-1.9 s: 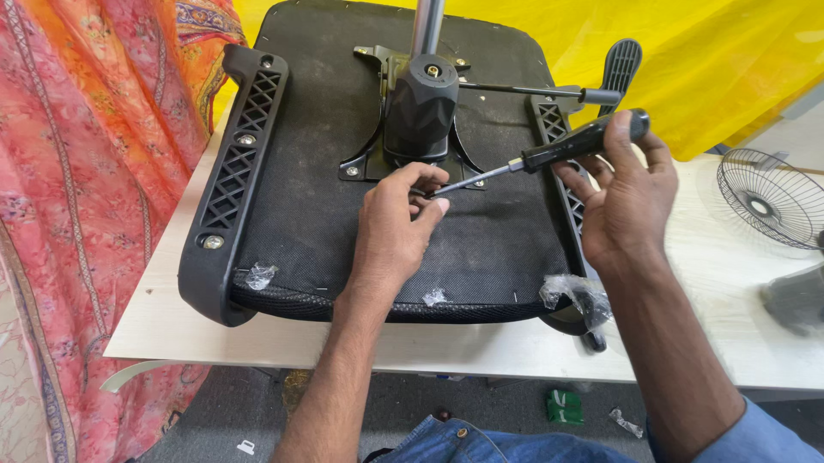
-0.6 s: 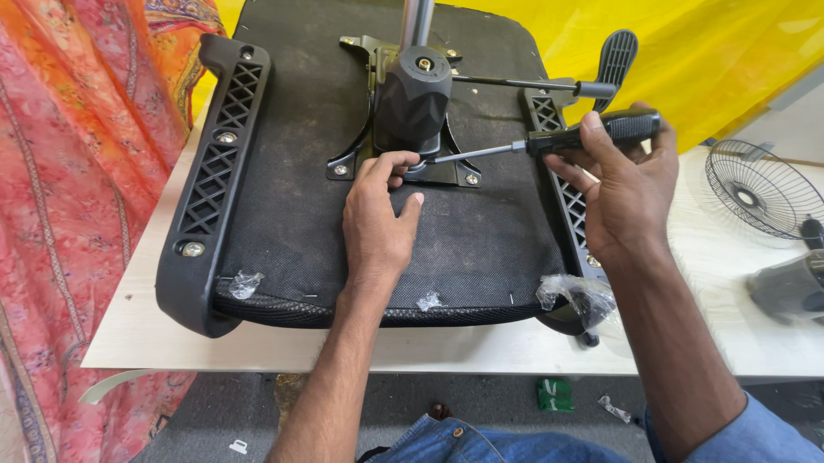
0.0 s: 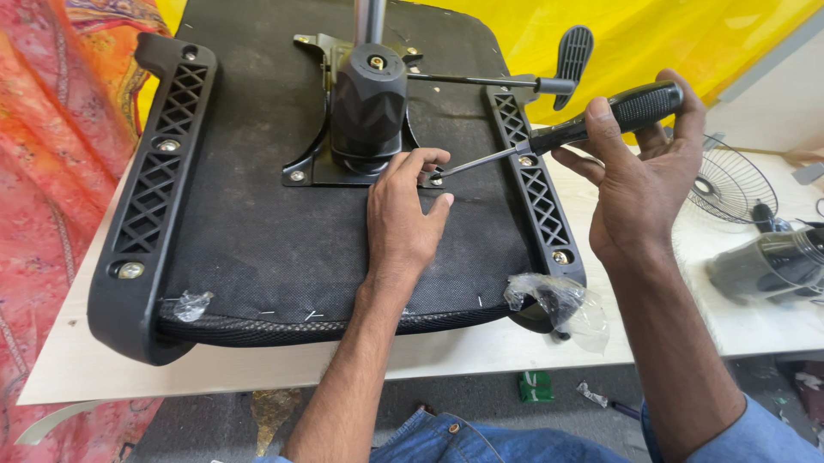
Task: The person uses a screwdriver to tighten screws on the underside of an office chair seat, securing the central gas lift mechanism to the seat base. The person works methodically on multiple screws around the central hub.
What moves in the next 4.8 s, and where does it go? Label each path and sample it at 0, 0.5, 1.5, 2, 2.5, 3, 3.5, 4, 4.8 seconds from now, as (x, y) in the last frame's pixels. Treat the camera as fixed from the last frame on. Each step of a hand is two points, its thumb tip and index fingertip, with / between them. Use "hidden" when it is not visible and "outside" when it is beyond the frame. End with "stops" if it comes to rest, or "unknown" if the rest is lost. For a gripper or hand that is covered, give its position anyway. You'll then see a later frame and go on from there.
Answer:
black-handled screwdriver: (575, 130) (574, 115) (506, 57) (488, 54) (485, 49) (477, 35) (486, 45) (491, 64) (478, 51)
left hand: (451, 201)/(445, 164) (443, 195)/(440, 161) (444, 184)/(436, 176) stops
right hand: (601, 110)/(660, 74) (591, 92)/(667, 38) (484, 53)/outside (470, 27)/outside (463, 24)/outside (462, 31)/outside (480, 43)/outside (474, 57)/outside (470, 46)/outside

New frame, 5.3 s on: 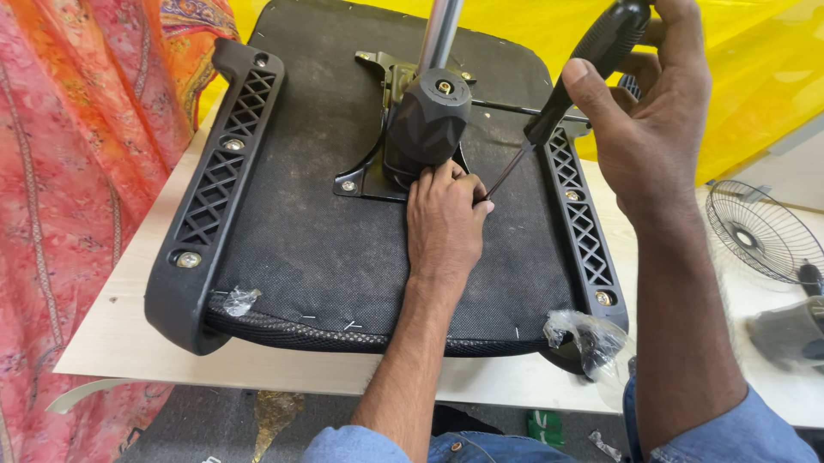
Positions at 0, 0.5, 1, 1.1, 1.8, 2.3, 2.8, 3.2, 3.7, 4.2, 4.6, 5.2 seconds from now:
black-handled screwdriver: (566, 90) (568, 96) (566, 93) (567, 97) (573, 93) (569, 95) (573, 98) (573, 98) (579, 101) (570, 97) stops
right hand: (572, 79)/(632, 2) (567, 81)/(633, 11) (576, 79)/(638, 8) (576, 84)/(638, 11) (602, 77)/(649, 6) (596, 74)/(641, 4) (605, 79)/(660, 5) (591, 63)/(639, 16) (596, 59)/(647, 10) (590, 70)/(633, 16) (581, 67)/(633, 10) (596, 83)/(653, 6)

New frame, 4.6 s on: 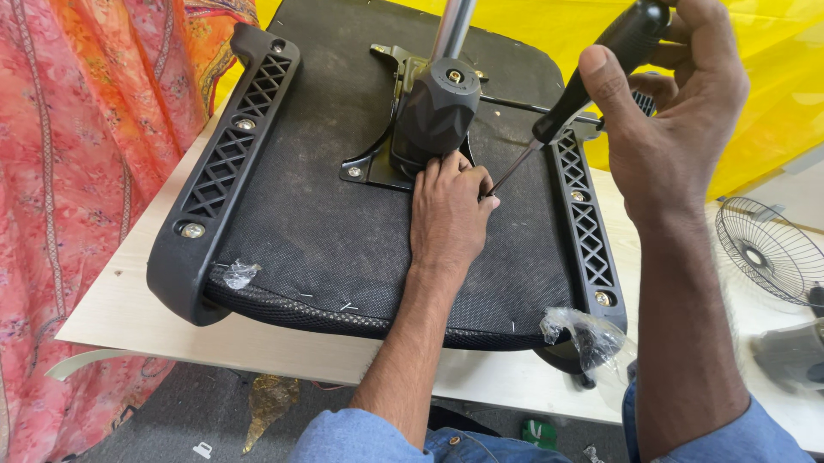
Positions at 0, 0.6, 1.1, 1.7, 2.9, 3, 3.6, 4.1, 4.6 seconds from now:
black-handled screwdriver: (578, 90) (583, 90) (583, 93) (586, 94) (580, 92) (579, 93) (588, 98) (549, 227) (487, 247)
left hand: (501, 203)/(489, 193) (501, 204)/(489, 193) (501, 204)/(488, 193) (501, 203)/(487, 191) (501, 204)/(488, 191) (501, 203)/(488, 190) (503, 202)/(490, 191) (502, 197)/(485, 200) (493, 185)/(482, 199)
right hand: (592, 59)/(647, 3) (606, 76)/(667, 1) (597, 78)/(652, 9) (613, 67)/(656, 14) (601, 82)/(653, 9) (608, 73)/(650, 20) (684, 51)/(656, 32) (592, 64)/(566, 67) (600, 110)/(569, 85)

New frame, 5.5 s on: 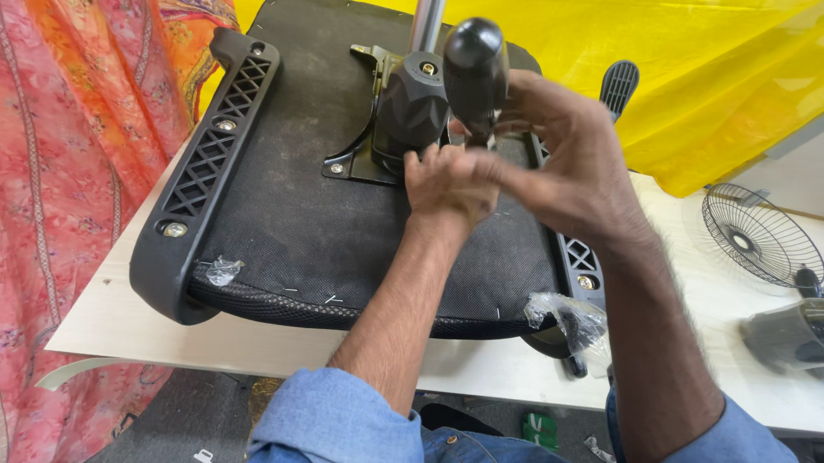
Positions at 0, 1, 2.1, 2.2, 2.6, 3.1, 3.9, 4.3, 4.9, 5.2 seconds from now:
black-handled screwdriver: (478, 93) (541, 80) (554, 82) (556, 82) (555, 85) (552, 74) (546, 74) (539, 68) stops
left hand: (493, 165)/(482, 178) (507, 164)/(494, 167) (519, 182)/(508, 190) (516, 201)/(489, 161) (469, 193)/(463, 180) stops
right hand: (457, 166)/(466, 87) (537, 88)/(605, 12) (551, 88)/outside (556, 97)/outside (557, 100)/(660, 11) (542, 92)/(642, 5) (534, 91)/outside (518, 66)/outside (550, 47)/outside (541, 27)/(573, 4)

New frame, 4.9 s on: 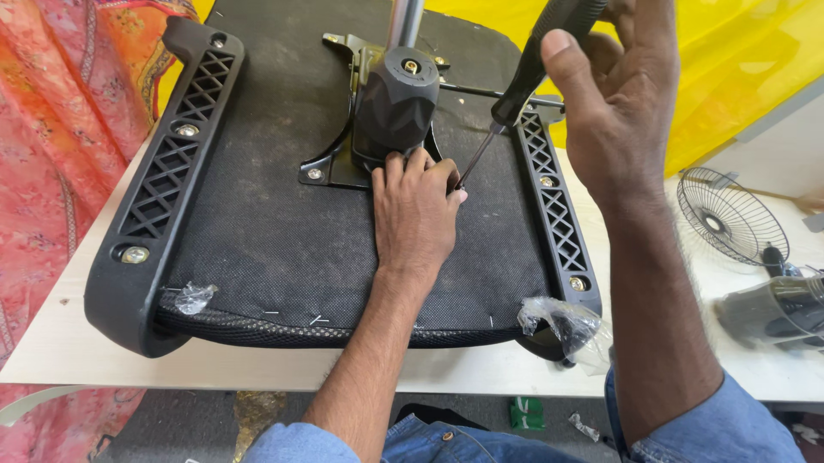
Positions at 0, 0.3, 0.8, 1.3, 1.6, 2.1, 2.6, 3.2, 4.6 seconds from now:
black-handled screwdriver: (530, 68) (533, 71) (542, 65) (551, 81) (538, 62) (517, 50) (513, 51) (506, 44) (510, 53)
right hand: (551, 48)/outside (540, 25)/outside (550, 27)/outside (570, 48)/(594, 16) (567, 24)/outside (519, 14)/outside (510, 13)/outside (498, 23)/outside (531, 32)/outside

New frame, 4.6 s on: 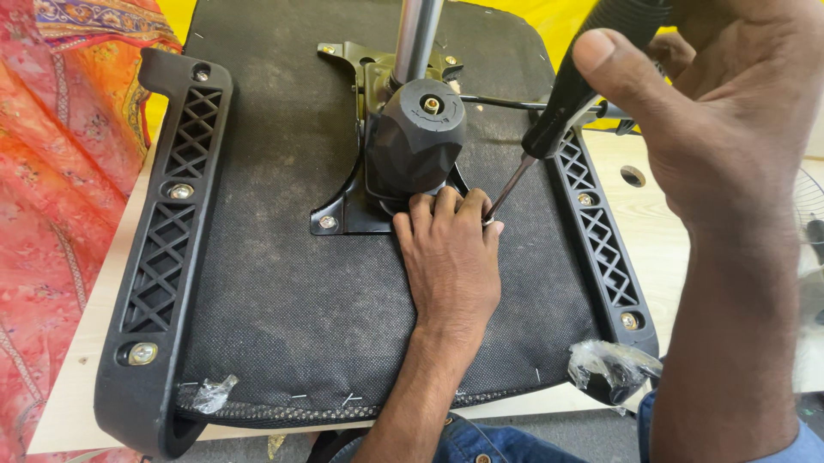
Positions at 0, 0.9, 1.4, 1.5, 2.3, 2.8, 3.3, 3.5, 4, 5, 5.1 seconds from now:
black-handled screwdriver: (573, 87) (572, 89) (574, 89) (573, 91) (584, 87) (627, 107) (645, 152) (645, 137) (616, 131) (625, 122) (619, 123)
right hand: (605, 61)/(639, 0) (598, 67)/outside (627, 54)/(638, 11) (623, 55)/(639, 6) (635, 39)/outside (684, 74)/(720, 9) (706, 131)/(734, 96) (718, 94)/(725, 83) (649, 96)/(689, 48) (709, 90)/(732, 43) (703, 77)/(712, 47)

